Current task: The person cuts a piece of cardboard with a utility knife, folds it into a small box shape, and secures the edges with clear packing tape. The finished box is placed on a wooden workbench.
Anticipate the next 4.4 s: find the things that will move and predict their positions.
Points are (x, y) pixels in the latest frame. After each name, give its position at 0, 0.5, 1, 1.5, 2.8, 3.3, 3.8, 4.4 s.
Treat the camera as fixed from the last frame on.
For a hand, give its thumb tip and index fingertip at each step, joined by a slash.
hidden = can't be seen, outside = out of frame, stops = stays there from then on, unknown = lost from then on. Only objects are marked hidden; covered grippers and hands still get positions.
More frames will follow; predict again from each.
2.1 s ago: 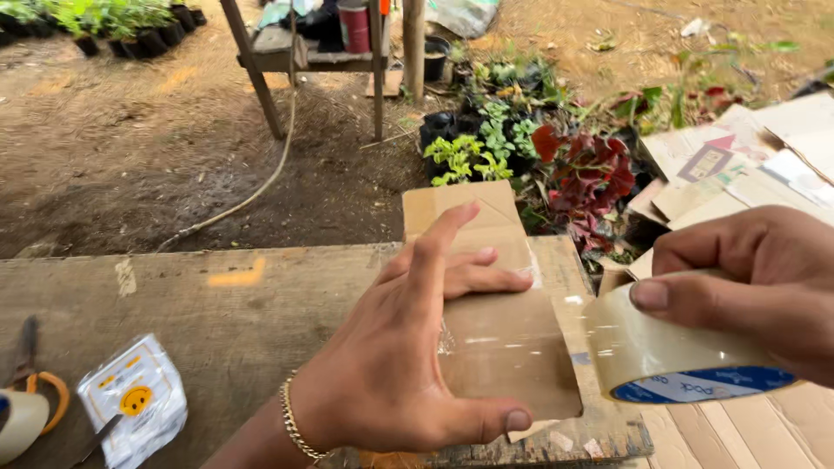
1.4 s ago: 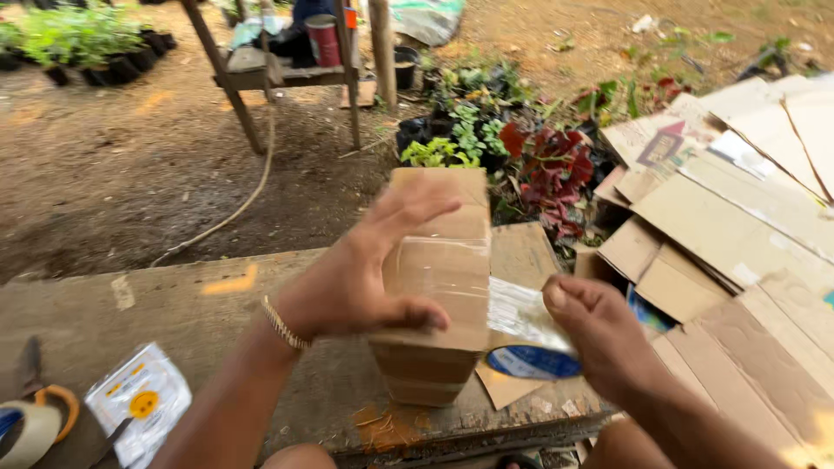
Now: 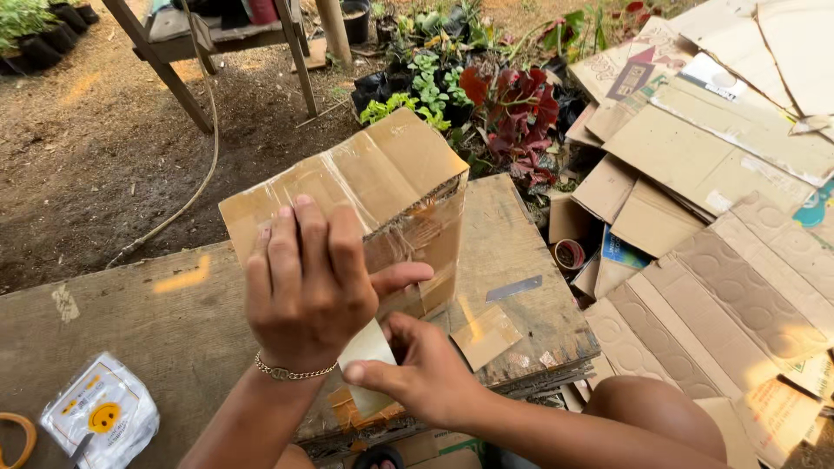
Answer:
taped cardboard box: (378, 221) (380, 219) (376, 235) (376, 235) (372, 236) (381, 222) (386, 240) (420, 228)
clear packing tape roll: (369, 367) (368, 357) (381, 345) (406, 348) (323, 383) (304, 373) (293, 371) (295, 373)
thin utility knife blade: (513, 288) (506, 284) (492, 262) hidden (422, 356) (422, 356) (422, 356) hidden
left hand: (421, 265)/(334, 208) (426, 244)/(341, 180) (384, 314)/(354, 301) (402, 317)/(404, 290) (303, 330)/(321, 325) (270, 333)/(294, 324) stops
right hand: (352, 372)/(360, 355) (517, 292)/(517, 271) (511, 268)/(511, 257) (460, 266)/(422, 260) (270, 262)/(328, 239) (279, 310)/(295, 235) (421, 232)/(362, 132) (381, 156)/(474, 114)

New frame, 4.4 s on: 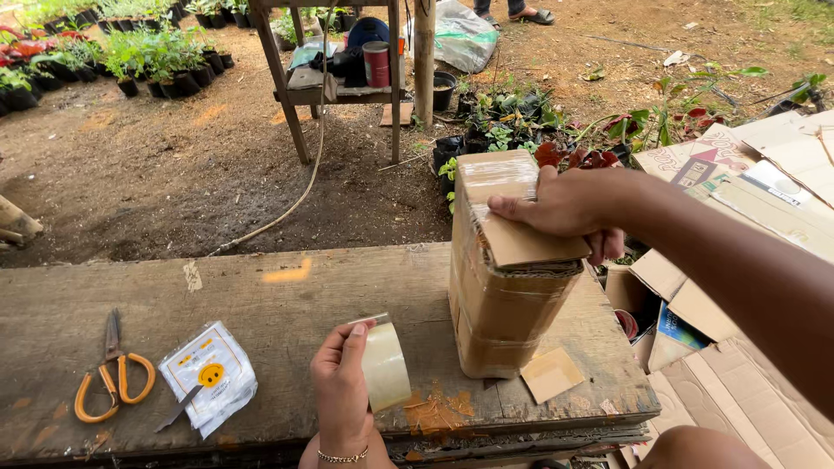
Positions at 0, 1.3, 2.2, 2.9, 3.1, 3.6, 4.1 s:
clear packing tape roll: (382, 366) (403, 371) (499, 384) (572, 384) (634, 262) (580, 197) (590, 199)
left hand: (357, 326)/(374, 323) (382, 331)/(395, 330) (483, 358)/(473, 347) (478, 342)/(481, 355) (464, 280)/(472, 299) (473, 245)/(471, 254) (479, 242)/(474, 255)
right hand: (493, 196)/(567, 177) (477, 269)/(530, 237) (504, 428)/(515, 374) (615, 416)/(610, 342) (635, 308)/(601, 230) (572, 213)/(535, 180) (596, 215)/(544, 178)

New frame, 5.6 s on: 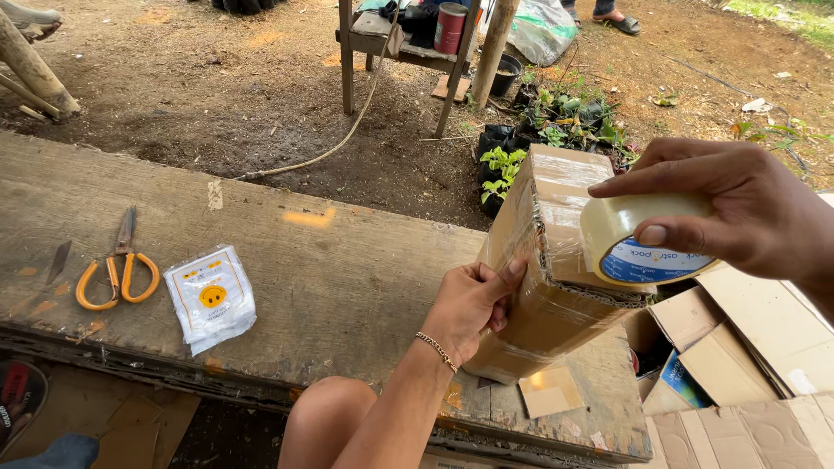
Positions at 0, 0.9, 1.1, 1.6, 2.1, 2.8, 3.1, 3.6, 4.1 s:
taped cardboard box: (554, 267) (561, 255) (567, 254) (547, 271) (545, 255) (544, 255) (547, 249) (546, 260) (575, 245)
clear packing tape roll: (649, 240) (665, 246) (656, 247) (629, 248) (628, 260) (671, 319) (638, 332) (619, 334) (506, 308)
left hand: (517, 266)/(493, 292) (515, 276)/(509, 174) (549, 302)/(498, 204) (596, 293)/(500, 155) (567, 294)/(504, 176) (538, 299)/(507, 196) (538, 304)/(518, 210) (535, 289)/(525, 203) (517, 154)/(508, 129)
right hand: (638, 235)/(608, 195) (664, 250)/(627, 197) (653, 249)/(615, 199) (642, 240)/(583, 199) (631, 206)/(613, 235) (652, 270)/(658, 306) (635, 284)/(642, 310) (634, 289)/(627, 302) (527, 298)/(519, 310)

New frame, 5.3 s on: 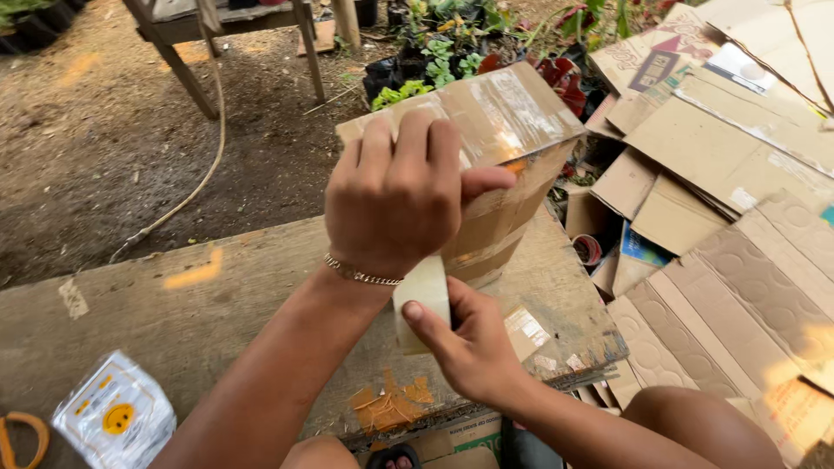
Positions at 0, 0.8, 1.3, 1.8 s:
clear packing tape roll: (422, 306) (412, 290) (430, 282) (467, 293)
thin utility knife blade: hidden (447, 339) (471, 305) (516, 238)
left hand: (512, 178)/(429, 149) (496, 164)/(436, 113) (434, 268)/(393, 254) (457, 279)/(450, 248)
right hand: (411, 307)/(407, 303) (467, 341)/(455, 323) (482, 327)/(472, 309) (550, 251)/(538, 228)

